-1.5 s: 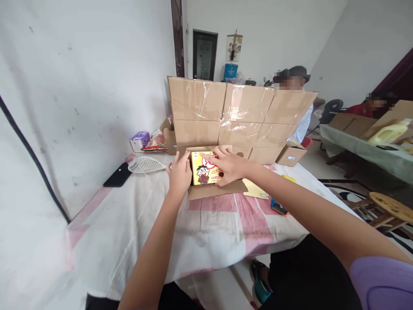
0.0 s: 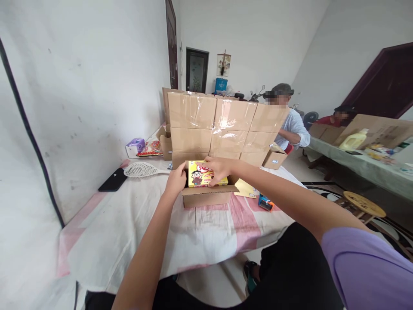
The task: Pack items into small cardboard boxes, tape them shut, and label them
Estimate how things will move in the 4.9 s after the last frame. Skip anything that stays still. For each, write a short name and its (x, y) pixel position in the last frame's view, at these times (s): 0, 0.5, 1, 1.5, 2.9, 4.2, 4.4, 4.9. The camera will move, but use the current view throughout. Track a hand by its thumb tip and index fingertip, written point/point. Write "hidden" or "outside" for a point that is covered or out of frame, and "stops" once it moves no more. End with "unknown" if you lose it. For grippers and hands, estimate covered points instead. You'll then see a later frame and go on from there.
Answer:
yellow snack box: (205, 174) (201, 175) (201, 182) (216, 183) hidden hidden hidden hidden
small cardboard box: hidden (208, 188) (208, 190) (217, 188) (225, 186) (232, 189) (234, 191) (237, 189)
tape dispenser with yellow roll: (266, 201) (266, 201) (266, 201) (266, 201) (266, 201) (266, 201) (269, 194) (262, 193)
right hand: (210, 187)/(197, 167) (208, 181)/(195, 165) (209, 185)/(196, 175) (245, 180)/(238, 170) (237, 183)/(240, 161) (286, 186)/(284, 187) (271, 185)/(268, 185) (263, 191)/(262, 188)

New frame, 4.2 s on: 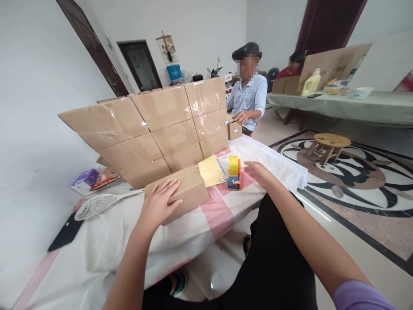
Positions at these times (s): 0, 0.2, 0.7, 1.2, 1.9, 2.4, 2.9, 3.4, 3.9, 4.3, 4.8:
tape dispenser with yellow roll: (234, 172) (235, 173) (224, 178) (224, 187) (224, 192) (225, 191) (225, 193) (224, 194) (231, 184) stops
left hand: (181, 200)/(182, 183) (183, 197)/(182, 182) (192, 191)/(184, 179) (225, 213)/(225, 200) (226, 215)/(227, 207) (223, 209)/(226, 211) (224, 211)/(226, 214) (227, 213)/(229, 212) (220, 208)/(213, 220) (227, 207)/(221, 224) (223, 206)/(219, 194)
right hand: (244, 160)/(244, 162) (233, 164)/(232, 165) (222, 176)/(222, 173) (221, 180)/(220, 178) (223, 177)/(217, 178) (223, 177)/(220, 181) (223, 178)/(219, 181) (220, 178)/(218, 185) (234, 172)/(227, 171) (239, 171)/(228, 168) (238, 172)/(228, 167)

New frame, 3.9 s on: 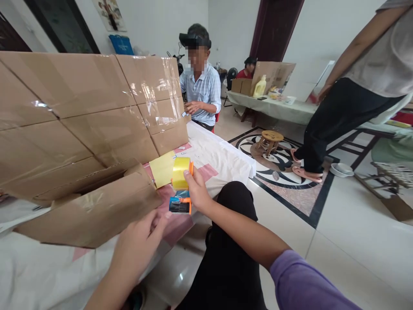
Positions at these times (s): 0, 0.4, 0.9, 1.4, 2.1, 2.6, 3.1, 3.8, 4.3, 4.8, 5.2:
tape dispenser with yellow roll: (181, 184) (181, 181) (182, 183) (178, 186) (176, 191) (176, 192) (176, 193) (177, 193) (176, 193) (180, 186) (182, 183)
left hand: (169, 214)/(162, 229) (176, 211)/(170, 231) (173, 210)/(169, 196) (175, 217)/(178, 208) (169, 217)/(169, 220) (166, 219)/(168, 222) (168, 216)/(167, 222) (166, 220)/(168, 222) (164, 214)/(165, 220) (158, 216)/(159, 217) (178, 209)/(171, 232)
right hand: (185, 169)/(179, 168) (189, 169)/(180, 165) (189, 170)/(180, 164) (185, 169)/(175, 168) (178, 175)/(173, 179) (181, 171)/(176, 180) (178, 173)/(175, 181) (180, 171)/(180, 183) (179, 171)/(179, 182) (185, 168)/(181, 175) (189, 172)/(182, 176)

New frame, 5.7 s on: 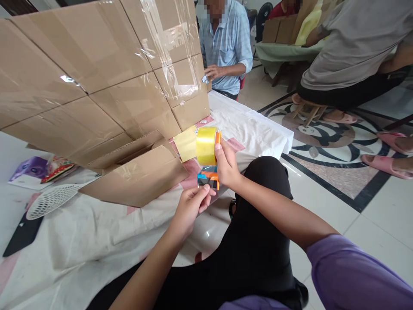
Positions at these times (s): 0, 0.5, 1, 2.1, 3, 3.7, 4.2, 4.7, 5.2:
tape dispenser with yellow roll: (208, 157) (209, 156) (210, 152) (216, 151) (217, 158) (216, 153) (219, 154) (192, 188) (193, 188)
left hand: (211, 184)/(215, 195) (211, 184)/(216, 196) (211, 188)/(217, 198) (231, 199)/(235, 204) (226, 204)/(232, 197) (224, 200)/(230, 194) (226, 202)/(223, 210) (190, 193)/(169, 160) (193, 191)/(170, 159)
right hand: (217, 143)/(210, 152) (219, 139)/(211, 149) (220, 137)/(217, 150) (225, 132)/(218, 146) (218, 140)/(215, 153) (231, 134)/(225, 144) (233, 132)/(229, 140) (197, 166)/(189, 171) (194, 172)/(183, 169)

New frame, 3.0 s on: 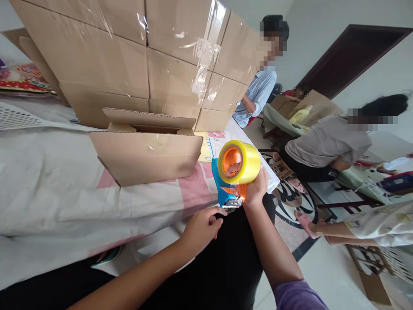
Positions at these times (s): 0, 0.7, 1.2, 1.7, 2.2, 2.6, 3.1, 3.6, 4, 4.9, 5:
tape dispenser with yellow roll: (236, 174) (244, 170) (247, 172) (214, 192) stops
left hand: (220, 221)/(225, 215) (220, 216)/(223, 212) (222, 218)/(213, 225) (208, 196)/(200, 154) (207, 195)/(199, 153) (208, 195)/(199, 154) (209, 196)/(201, 155) (207, 195)/(200, 156) (206, 197)/(200, 158) (206, 190)/(204, 160) (207, 189)/(205, 160)
right hand: (259, 161)/(245, 169) (269, 161)/(256, 166) (271, 161)/(259, 164) (234, 174)/(214, 174) (233, 178)/(212, 169) (231, 179)/(210, 169) (230, 182)/(210, 169) (225, 185)/(207, 168) (221, 190)/(206, 168) (233, 171)/(213, 171) (235, 170)/(215, 168)

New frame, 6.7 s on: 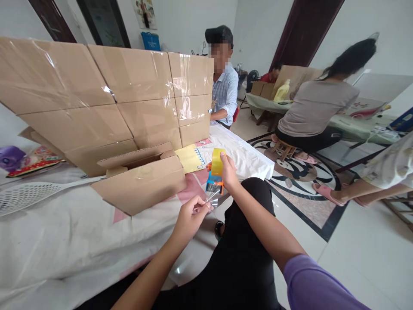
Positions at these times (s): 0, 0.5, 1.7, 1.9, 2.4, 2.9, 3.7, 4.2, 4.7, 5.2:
tape dispenser with yellow roll: (217, 171) (217, 171) (220, 168) (219, 169) (213, 176) (212, 176) (214, 175) (209, 179) (209, 183) (208, 185)
left hand: (210, 203)/(205, 211) (211, 202)/(205, 211) (210, 212)/(209, 205) (208, 212)/(209, 207) (206, 205)/(206, 214) (207, 206)/(204, 207) (204, 218)/(192, 226) (208, 207)/(194, 187) (206, 208)/(196, 188) (208, 210)/(195, 189)
right hand: (222, 149)/(216, 158) (221, 146)/(215, 158) (227, 150)/(220, 156) (228, 151)/(219, 156) (222, 154)/(214, 163) (225, 153)/(216, 163) (226, 155)/(217, 161) (221, 156)/(207, 167) (218, 157)/(205, 166) (214, 160)/(201, 168)

